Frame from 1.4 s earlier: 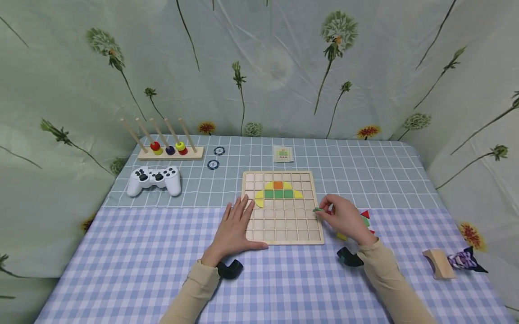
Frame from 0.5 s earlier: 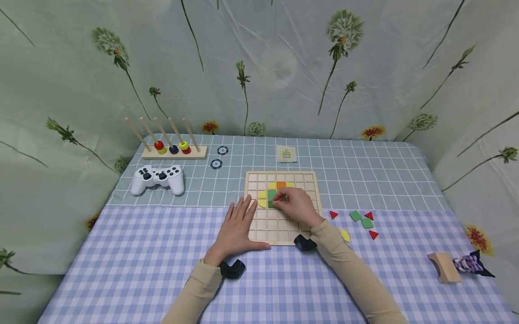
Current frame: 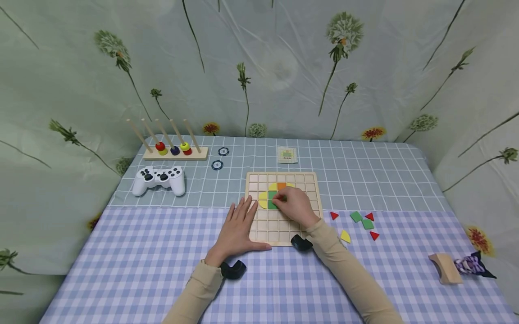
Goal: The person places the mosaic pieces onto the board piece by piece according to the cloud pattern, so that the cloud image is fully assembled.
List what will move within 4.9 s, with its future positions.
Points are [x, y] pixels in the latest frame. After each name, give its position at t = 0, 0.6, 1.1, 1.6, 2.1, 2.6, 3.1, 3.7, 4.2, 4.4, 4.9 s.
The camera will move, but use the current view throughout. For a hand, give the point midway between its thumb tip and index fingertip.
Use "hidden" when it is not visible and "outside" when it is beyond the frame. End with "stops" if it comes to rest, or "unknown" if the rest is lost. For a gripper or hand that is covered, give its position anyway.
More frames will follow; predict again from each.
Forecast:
green square tile: [356, 217] [356, 217] [356, 216] [356, 215] [324, 209] [288, 205] [282, 205] stops
right hand: [271, 203] [293, 204] [349, 213] [354, 217] [324, 211] [288, 204] [281, 204] [310, 205] [357, 217] [366, 225] [367, 229]

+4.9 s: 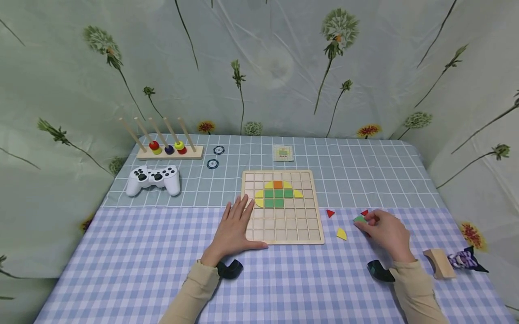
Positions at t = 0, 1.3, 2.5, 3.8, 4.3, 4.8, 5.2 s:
green square tile: [360, 220] [291, 204] stops
yellow quarter-circle tile: [341, 234] [341, 234] [341, 234] [342, 231] [329, 210] [300, 202] [298, 203]
right hand: [363, 226] [291, 203] [302, 208] [339, 235] [325, 213] [302, 202] [298, 201]

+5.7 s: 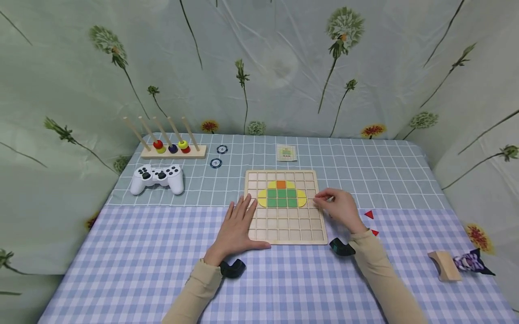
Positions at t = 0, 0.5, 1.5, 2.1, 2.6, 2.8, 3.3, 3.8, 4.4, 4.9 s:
red triangle tile: hidden [334, 212] [309, 207] [273, 212] stops
right hand: [314, 200] [332, 214] [306, 211] [269, 214] [269, 215] [275, 214] [332, 205] [365, 214] stops

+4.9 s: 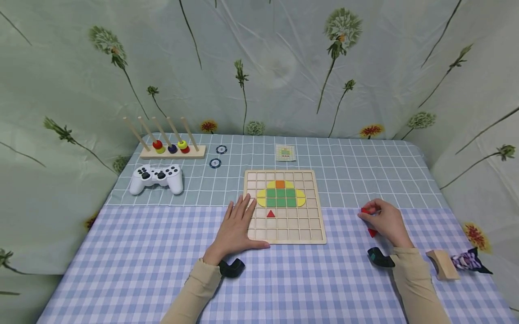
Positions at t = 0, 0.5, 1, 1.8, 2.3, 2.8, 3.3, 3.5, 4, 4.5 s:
red triangle tile: [366, 211] [337, 209] [294, 211] [281, 214] stops
red triangle tile: [372, 232] [372, 232] [372, 232] [372, 232] [372, 232] [372, 232] [372, 230] [374, 231] [353, 225] [310, 212]
right hand: [363, 214] [337, 212] [293, 213] [279, 215] [322, 209] [369, 228] [371, 236] [371, 236] [352, 229] [307, 216]

